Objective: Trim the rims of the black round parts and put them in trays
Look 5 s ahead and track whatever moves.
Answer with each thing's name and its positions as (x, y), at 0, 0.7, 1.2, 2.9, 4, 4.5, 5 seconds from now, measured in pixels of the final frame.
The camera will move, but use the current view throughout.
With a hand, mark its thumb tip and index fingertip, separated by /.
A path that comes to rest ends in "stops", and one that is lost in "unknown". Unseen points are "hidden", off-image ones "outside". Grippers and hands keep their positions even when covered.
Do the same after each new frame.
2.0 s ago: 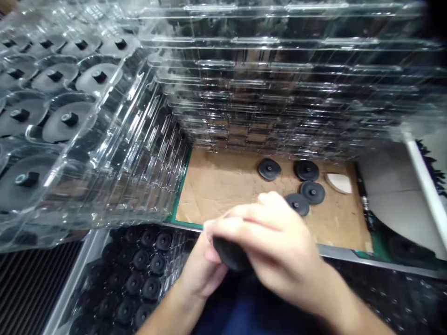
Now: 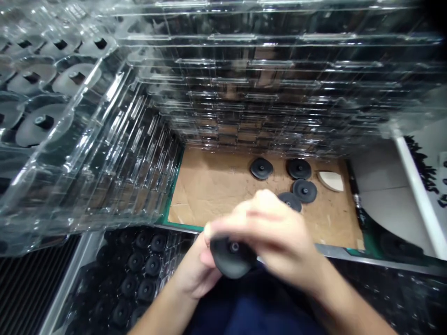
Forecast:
black round plastic part: (215, 233) (202, 230) (220, 251) outside hidden hidden hidden
cream wedge-shaped sponge: (208, 230) (233, 205) (236, 200) stops
right hand: (243, 225)/(219, 230) (242, 220)/(230, 219) (234, 259)/(238, 260) unknown

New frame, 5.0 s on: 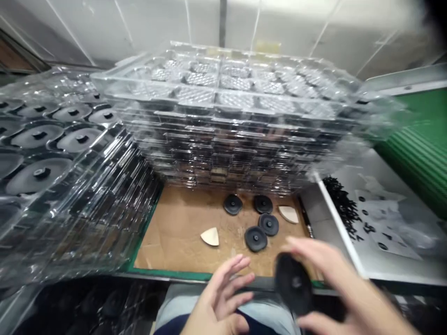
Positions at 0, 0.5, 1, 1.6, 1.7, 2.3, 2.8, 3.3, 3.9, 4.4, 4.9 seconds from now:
black round plastic part: (328, 198) (178, 262) (156, 250) (169, 251) (173, 252) (200, 264) (201, 264) (196, 259) (191, 259) (188, 261) (188, 247)
cream wedge-shaped sponge: (210, 236) (210, 236) (208, 235) (199, 248) (199, 255) (234, 235) (223, 246) (223, 252) (218, 248) (202, 267) (199, 259)
left hand: (240, 325)/(238, 261) (170, 271)/(184, 246) (145, 264)/(161, 236) (173, 272)/(166, 237) (176, 272)/(168, 237) (188, 280)/(202, 241) (192, 281)/(200, 240) (189, 281)/(188, 238) (192, 293)/(175, 246) (193, 283)/(179, 242) (181, 260)/(182, 228)

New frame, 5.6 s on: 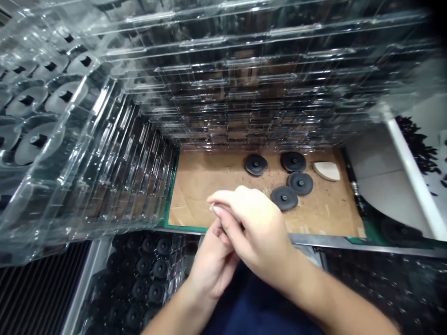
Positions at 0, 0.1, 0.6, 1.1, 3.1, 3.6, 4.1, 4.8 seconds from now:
black round plastic part: (221, 218) (223, 220) (242, 230) (238, 243) (230, 238) (236, 242) (232, 233) (228, 221)
cream wedge-shaped sponge: (214, 209) (228, 232) (253, 216) (219, 211) hidden (234, 213) (227, 225) (215, 243)
left hand: (236, 223)/(235, 205) (240, 232)/(229, 199) (233, 251)/(239, 205) (228, 250)/(244, 219) (210, 248)/(234, 210) (231, 250)/(247, 220) (223, 240)/(233, 207) (229, 236)/(224, 207)
right hand: (227, 221)/(214, 214) (231, 227)/(217, 218) (258, 221)/(245, 216) (232, 214)/(217, 210) (247, 215)/(239, 216) (239, 228)/(217, 230) (225, 230)/(201, 231) (233, 241)/(216, 234)

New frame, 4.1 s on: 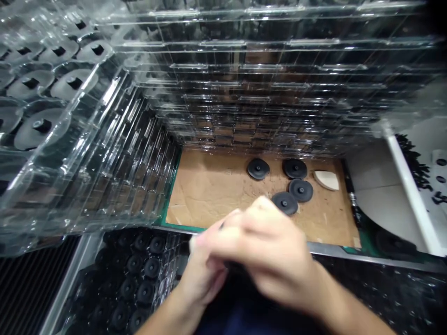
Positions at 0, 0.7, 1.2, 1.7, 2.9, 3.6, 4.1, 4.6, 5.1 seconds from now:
black round plastic part: (237, 233) (232, 221) (239, 239) (237, 255) (222, 237) (216, 222) (229, 235) (239, 251) (228, 240)
cream wedge-shaped sponge: (236, 223) (223, 242) (263, 241) (209, 233) hidden (192, 235) (252, 237) (243, 214) (240, 205)
left hand: (229, 240)/(236, 207) (233, 236)/(228, 206) (230, 257)/(237, 213) (224, 251)/(246, 224) (223, 240)/(223, 204) (216, 236)/(213, 204) (227, 254)/(229, 209) (238, 248)/(246, 218) (202, 232)/(239, 216)
right hand: (234, 229)/(208, 229) (240, 241)/(223, 233) (270, 238)/(252, 228) (239, 232)/(213, 235) (231, 220)/(210, 221) (215, 249)/(197, 235) (259, 238)/(242, 228) (247, 232)/(219, 234) (244, 209)/(238, 198)

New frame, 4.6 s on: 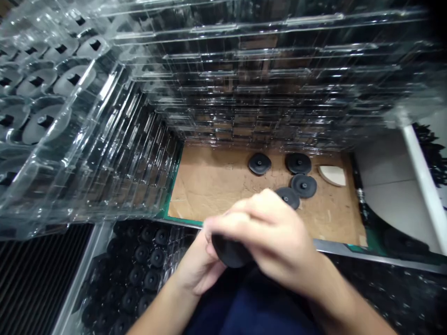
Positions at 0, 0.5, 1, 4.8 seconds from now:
black round plastic part: (232, 246) (221, 235) (234, 233) hidden
cream wedge-shaped sponge: (240, 211) (239, 201) stops
left hand: (229, 243)/(241, 214) (195, 227)/(234, 211) (240, 256)/(202, 203) (246, 246)/(245, 206)
right hand: (236, 227)/(209, 228) (242, 205)/(237, 194) (264, 220)/(256, 215) (260, 214)/(247, 206)

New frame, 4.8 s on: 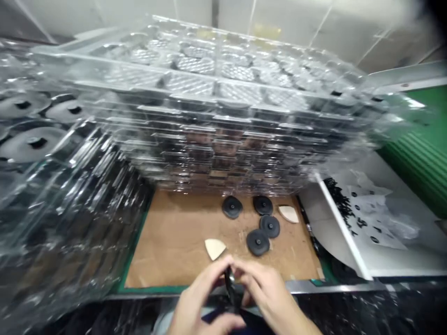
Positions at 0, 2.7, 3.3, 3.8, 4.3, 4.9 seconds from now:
black round plastic part: (230, 287) (205, 310) (186, 275) (196, 294) (197, 280) (197, 264)
cream wedge-shaped sponge: (214, 248) (201, 277) (193, 276) (186, 275) (191, 309) (238, 258)
left hand: (231, 316)/(227, 263) (202, 321)/(210, 268) (174, 281)/(184, 252) (196, 286)/(194, 251) unknown
right hand: (241, 269)/(226, 258) (212, 290)/(184, 304) (215, 274)/(207, 271) (194, 294)/(176, 286) (209, 298)/(188, 287) (236, 257)/(226, 244)

